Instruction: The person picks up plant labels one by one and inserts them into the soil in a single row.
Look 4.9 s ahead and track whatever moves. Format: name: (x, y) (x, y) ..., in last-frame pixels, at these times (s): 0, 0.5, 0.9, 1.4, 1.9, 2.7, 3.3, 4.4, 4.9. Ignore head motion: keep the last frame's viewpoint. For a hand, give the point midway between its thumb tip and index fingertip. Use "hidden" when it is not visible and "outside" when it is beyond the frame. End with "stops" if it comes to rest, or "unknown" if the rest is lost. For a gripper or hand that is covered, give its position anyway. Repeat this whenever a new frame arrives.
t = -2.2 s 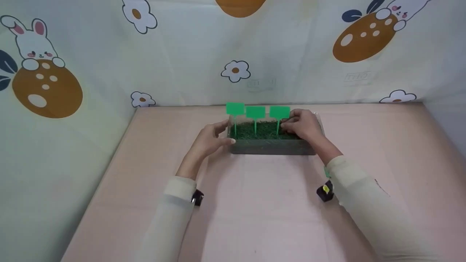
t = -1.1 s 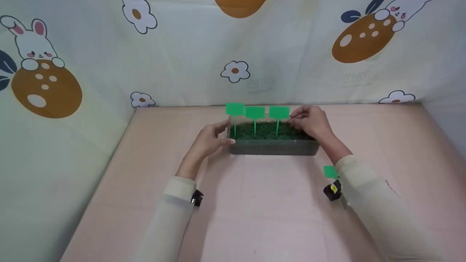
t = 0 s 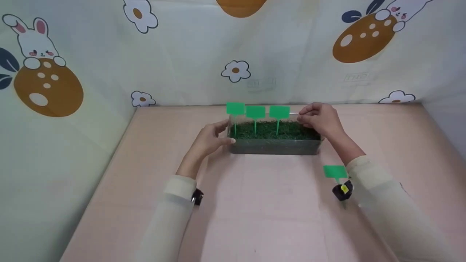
right hand: (296, 118) (302, 118) (306, 119) (310, 122) (318, 125) (327, 134) (331, 142) (338, 163) (340, 178)

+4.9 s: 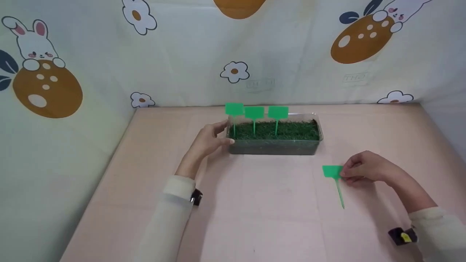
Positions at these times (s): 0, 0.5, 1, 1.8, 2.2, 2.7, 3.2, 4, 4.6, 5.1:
green T-shaped plant label: (335, 174) (334, 174) (332, 174) (337, 166) (327, 155) (336, 143) (340, 125) (326, 107) (314, 105) (304, 110)
right hand: (338, 178) (336, 190) (337, 191) (339, 175) (335, 164) (344, 154) (345, 137) (325, 120) (307, 114) (299, 117)

